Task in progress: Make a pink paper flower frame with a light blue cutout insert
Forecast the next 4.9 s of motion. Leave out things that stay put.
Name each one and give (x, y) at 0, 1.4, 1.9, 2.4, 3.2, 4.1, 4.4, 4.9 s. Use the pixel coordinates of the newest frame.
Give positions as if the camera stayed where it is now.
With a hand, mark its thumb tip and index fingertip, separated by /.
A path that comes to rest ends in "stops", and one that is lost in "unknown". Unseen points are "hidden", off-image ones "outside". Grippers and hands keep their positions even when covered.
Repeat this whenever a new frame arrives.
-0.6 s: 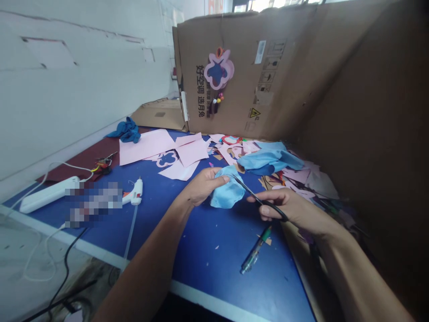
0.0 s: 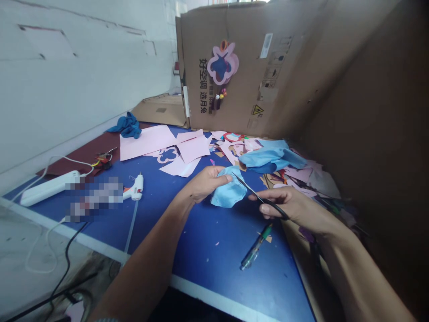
small light blue fabric piece: (229, 188) (229, 188) (239, 166) (226, 169) (223, 167) stops
black-handled scissors: (260, 199) (260, 197) (267, 181) (254, 187) (253, 187) (255, 188) stops
left hand: (239, 179)/(235, 182) (237, 179)/(235, 180) (228, 164)/(231, 169) (231, 164)/(230, 160) (226, 159)/(221, 156) stops
right hand: (256, 208)/(247, 198) (256, 204)/(248, 198) (259, 183)/(252, 181) (247, 192)/(241, 188) (247, 194)/(240, 188) (249, 193)/(242, 190) stops

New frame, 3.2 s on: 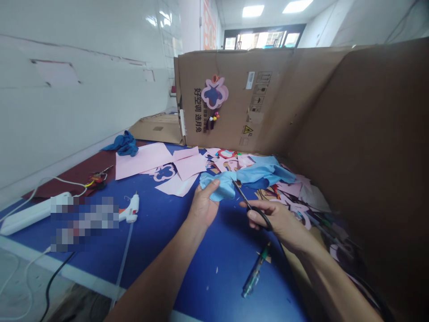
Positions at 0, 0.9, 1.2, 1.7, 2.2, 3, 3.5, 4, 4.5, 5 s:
left hand: (223, 179)/(218, 176) (223, 181)/(218, 176) (222, 180)/(219, 175) (221, 181)/(219, 175) (220, 179)/(219, 175) (228, 183)/(222, 179) (229, 184)/(226, 182) stops

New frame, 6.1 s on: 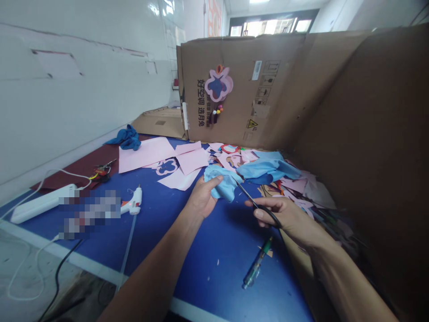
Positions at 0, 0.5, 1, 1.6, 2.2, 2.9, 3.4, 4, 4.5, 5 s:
left hand: (228, 176)/(224, 172) (231, 179)/(228, 175) (232, 181)/(229, 177) (230, 182)/(229, 177) (228, 181)/(226, 175) (226, 180)/(223, 177) (228, 183)/(227, 182) (228, 183)/(225, 184) (228, 185)/(225, 183) (230, 187)/(226, 186)
right hand: (251, 212)/(243, 205) (251, 213)/(243, 206) (251, 213)/(243, 206) (253, 214)/(244, 207) (252, 213)/(243, 206) (253, 219)/(243, 209) (252, 219)/(243, 209) (252, 218)/(245, 211) (253, 220)/(245, 212) (253, 222)/(245, 213)

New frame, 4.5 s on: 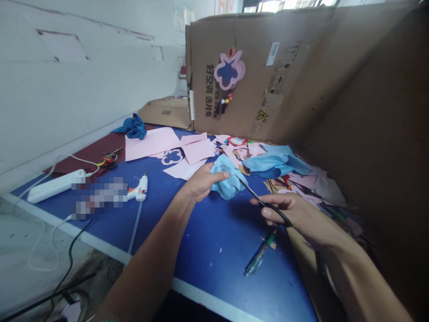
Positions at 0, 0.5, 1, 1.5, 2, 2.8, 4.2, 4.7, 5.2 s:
left hand: (234, 175)/(230, 174) (237, 177)/(232, 177) (237, 179)/(234, 179) stops

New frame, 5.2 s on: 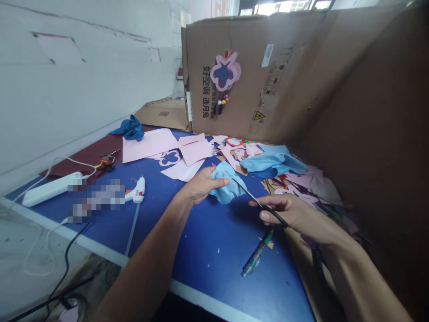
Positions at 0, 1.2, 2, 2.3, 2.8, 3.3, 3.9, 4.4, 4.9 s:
left hand: (235, 182)/(232, 182) (236, 178)/(235, 176) (237, 176)/(235, 170) (236, 174)/(235, 167) (239, 174)/(236, 169) (240, 175)/(236, 170) (241, 175)/(238, 172) (240, 172)/(238, 171) (237, 170)/(236, 170)
right hand: (256, 214)/(249, 206) (257, 211)/(249, 207) (258, 206)/(246, 204) (258, 205)/(246, 204) (257, 202)/(243, 201) (255, 204)/(244, 200) stops

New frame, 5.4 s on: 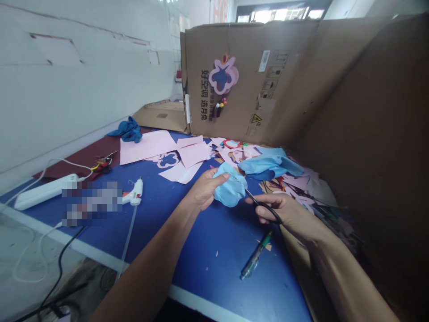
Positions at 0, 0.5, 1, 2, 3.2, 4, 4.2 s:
left hand: (235, 174)/(235, 173) (235, 175)/(235, 175) (237, 179)/(237, 181) (238, 183)/(236, 183) (238, 185)/(237, 184) (236, 181)/(236, 182) (235, 179)/(237, 179)

